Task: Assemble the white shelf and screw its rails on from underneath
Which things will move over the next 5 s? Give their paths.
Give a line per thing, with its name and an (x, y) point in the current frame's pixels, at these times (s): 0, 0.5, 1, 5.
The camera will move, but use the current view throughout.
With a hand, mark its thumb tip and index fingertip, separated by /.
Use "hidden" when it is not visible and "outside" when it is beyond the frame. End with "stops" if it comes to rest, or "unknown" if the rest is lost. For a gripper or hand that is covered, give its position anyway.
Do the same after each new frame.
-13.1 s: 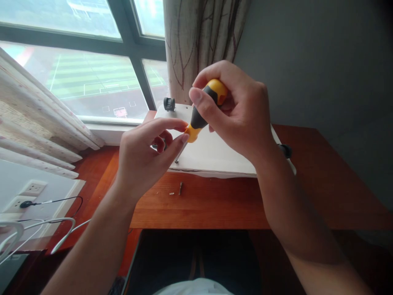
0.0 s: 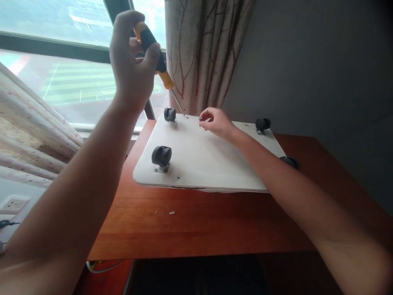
yellow and black screwdriver: hidden hidden (173, 71) (192, 73)
dark metal screw: (201, 120) (188, 115) stops
right hand: (200, 125)/(200, 121) (188, 116)/(188, 113) (192, 114)/(192, 112) (278, 156)/(276, 153)

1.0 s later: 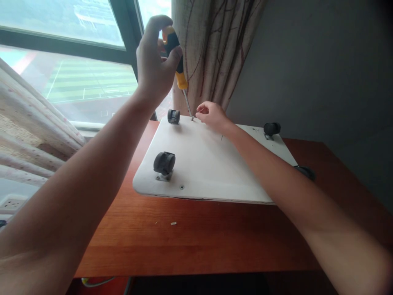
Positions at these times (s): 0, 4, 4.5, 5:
yellow and black screwdriver: (179, 69) (199, 72) (196, 72) (191, 73)
left hand: (174, 56)/(172, 28) (208, 62)/(209, 40) (205, 63)/(199, 38) (197, 56)/(195, 37)
right hand: (197, 116)/(197, 114) (288, 162)/(285, 159) (289, 162)/(285, 160) unknown

